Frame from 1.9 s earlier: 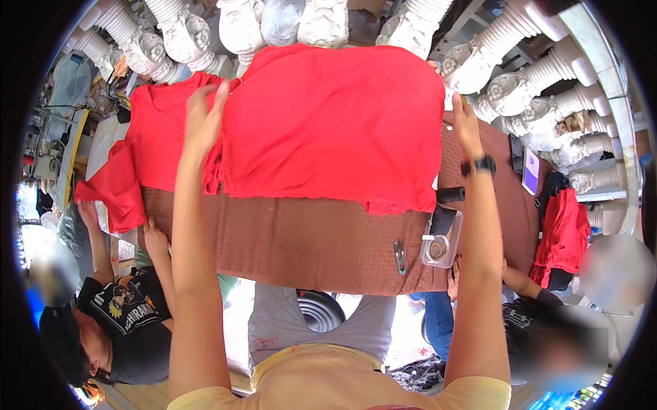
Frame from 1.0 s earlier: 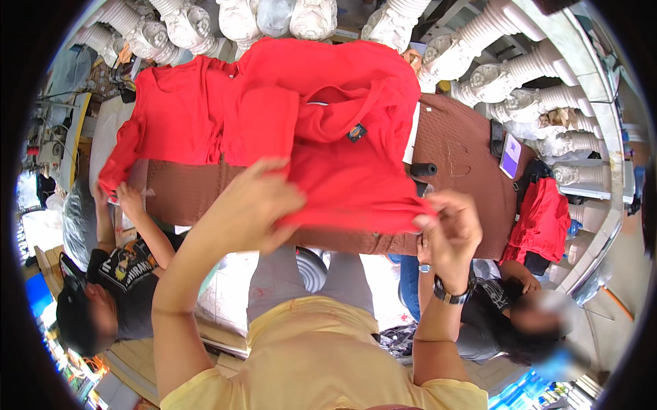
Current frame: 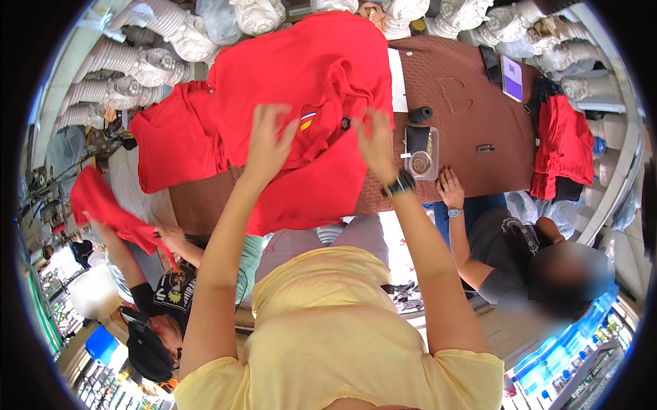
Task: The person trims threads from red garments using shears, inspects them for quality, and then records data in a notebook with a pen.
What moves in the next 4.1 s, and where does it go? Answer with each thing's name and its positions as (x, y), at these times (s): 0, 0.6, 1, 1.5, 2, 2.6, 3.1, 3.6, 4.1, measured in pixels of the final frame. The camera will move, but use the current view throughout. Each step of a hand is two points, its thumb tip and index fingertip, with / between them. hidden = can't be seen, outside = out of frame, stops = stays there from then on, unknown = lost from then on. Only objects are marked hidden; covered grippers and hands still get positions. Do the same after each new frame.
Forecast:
bunch of red sleeveless shirts: (313, 190) (313, 190) (313, 190) (313, 190) (313, 190) (309, 189) (314, 165) (297, 253) (302, 115)
left hand: (294, 125)/(286, 113) (322, 91)/(327, 92) (331, 121)/(325, 112) (322, 120)/(327, 121) (313, 199)/(310, 185) (264, 228)/(262, 220) (245, 201)/(242, 187) (120, 270)/(121, 264) (220, 70)/(217, 64)
right hand: (351, 126)/(360, 118) (357, 88)/(355, 88) (358, 113)/(353, 114) (358, 128)/(354, 128) (378, 125)/(382, 117) (328, 233)/(328, 224) (401, 148)/(405, 137) (527, 186)/(517, 177) (371, 32)/(377, 32)

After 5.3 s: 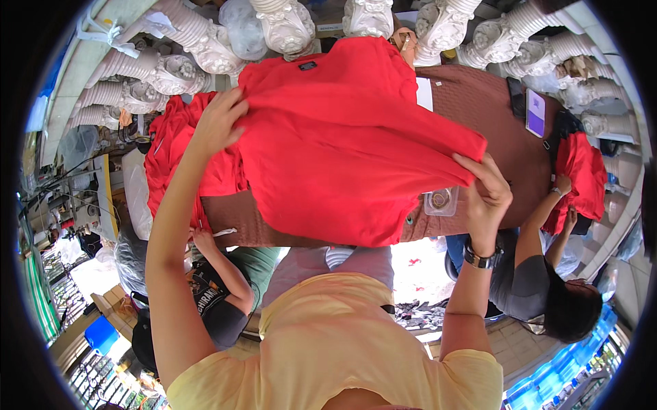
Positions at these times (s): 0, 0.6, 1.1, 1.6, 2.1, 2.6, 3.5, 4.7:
bunch of red sleeveless shirts: (339, 164) (348, 295) (313, 223) (325, 165) (337, 198) (339, 311) (329, 182) (328, 202)
left hand: (237, 130)/(241, 113) (194, 406)/(195, 402) (151, 215)/(152, 183) (254, 96)/(264, 87) (222, 162)/(226, 143) (163, 376)/(153, 374) (253, 144)/(261, 133) (268, 147)/(275, 139)
right hand: (462, 181)/(458, 158) (546, 368)/(538, 376) (462, 161)/(458, 145) (389, 81)/(387, 70) (465, 220)/(458, 209) (533, 376)/(517, 380) (391, 100)/(381, 89) (414, 231)/(398, 222)

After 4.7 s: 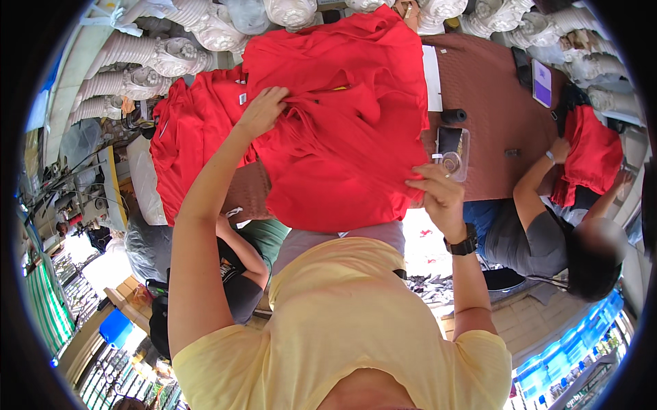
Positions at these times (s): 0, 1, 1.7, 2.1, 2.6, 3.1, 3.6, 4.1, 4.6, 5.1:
bunch of red sleeveless shirts: (339, 164) (346, 172) (356, 313) (324, 143) (332, 138) (344, 184) (360, 344) (330, 160) (334, 136) (332, 149)
left hand: (276, 117)/(282, 108) (236, 159)/(238, 146) (183, 294)/(172, 275) (216, 124)/(214, 111) (247, 72)/(253, 63) (193, 221)/(185, 209) (185, 329)/(169, 315) (149, 173)/(145, 147) (251, 59)/(257, 52) (253, 80)/(266, 64)
right hand: (426, 191)/(411, 182) (467, 167)/(459, 153) (551, 279)/(540, 299) (423, 54)/(417, 40) (415, 73)/(404, 59) (493, 202)/(487, 184) (563, 343)/(570, 344) (473, 94)/(470, 79) (395, 67)/(390, 52) (421, 173)/(402, 153)

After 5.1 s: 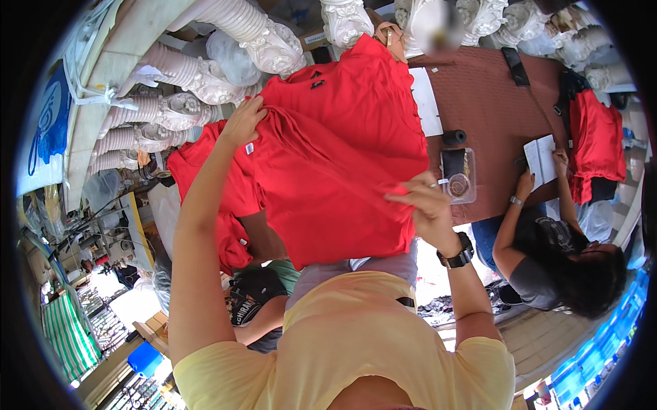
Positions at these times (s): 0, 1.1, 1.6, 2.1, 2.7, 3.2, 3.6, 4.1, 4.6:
bunch of red sleeveless shirts: (334, 195) (358, 356) (337, 177) (339, 188) (341, 240) (382, 376) (341, 194) (343, 184) (339, 205)
left hand: (254, 132)/(262, 116) (167, 336)/(154, 321) (249, 157)/(254, 141) (253, 135)/(260, 116) (198, 279)/(178, 271) (205, 320)/(180, 314) (223, 226)/(218, 201) (272, 125)/(274, 109) (257, 144)/(259, 128)
right hand: (419, 208)/(395, 194) (560, 274)/(556, 275) (379, 60)/(370, 49) (399, 135)/(381, 118) (494, 279)/(496, 281) (583, 326)/(572, 343) (434, 111)/(419, 97) (387, 87)/(382, 79) (412, 197)/(400, 188)

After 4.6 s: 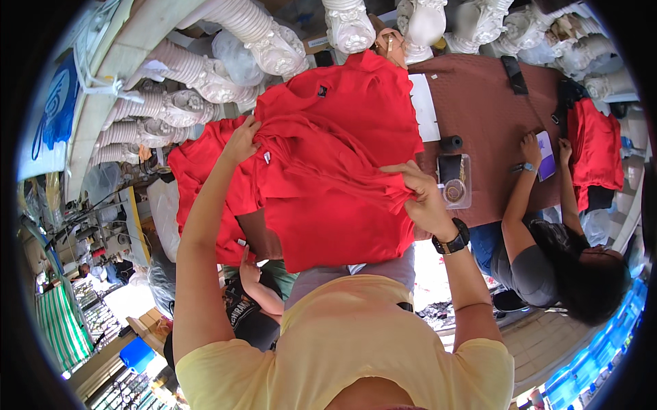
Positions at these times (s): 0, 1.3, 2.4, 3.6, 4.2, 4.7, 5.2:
bunch of red sleeveless shirts: (337, 205) (340, 371) (339, 183) (361, 385) (383, 378) (353, 282) (304, 293)
left hand: (260, 142)/(262, 127) (196, 330)/(178, 328) (257, 131)/(265, 115) (189, 365)/(162, 366) (218, 399)/(202, 401) (266, 362)/(240, 362) (281, 344)/(250, 333)
right hand: (408, 199)/(396, 190) (549, 369)/(545, 374) (390, 93)/(385, 83) (574, 368)/(579, 386) (542, 225)/(532, 190) (379, 168)/(376, 166) (389, 251)/(367, 212)

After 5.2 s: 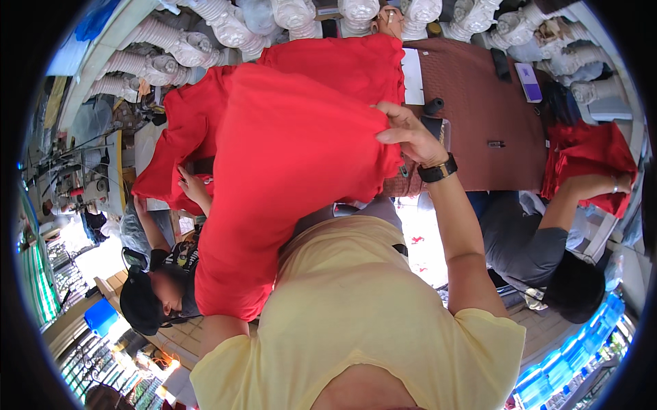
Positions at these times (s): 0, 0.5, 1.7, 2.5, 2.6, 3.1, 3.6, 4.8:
bunch of red sleeveless shirts: (287, 164) (301, 181) (331, 159) (318, 87) (328, 87) stops
left hand: (254, 199)/(226, 173) (217, 213)/(190, 181) (208, 187)/(198, 176) (240, 62)/(215, 51) (274, 78)/(251, 58) (294, 111)/(280, 90) (308, 80)/(298, 61) (293, 72)/(291, 71)
right hand: (370, 153)/(352, 125) (415, 86)/(397, 83) (432, 146)/(444, 132) (426, 44)/(438, 39) (405, 60)/(418, 48) (353, 98)/(363, 76) (348, 85)/(351, 72) (353, 98)/(353, 87)

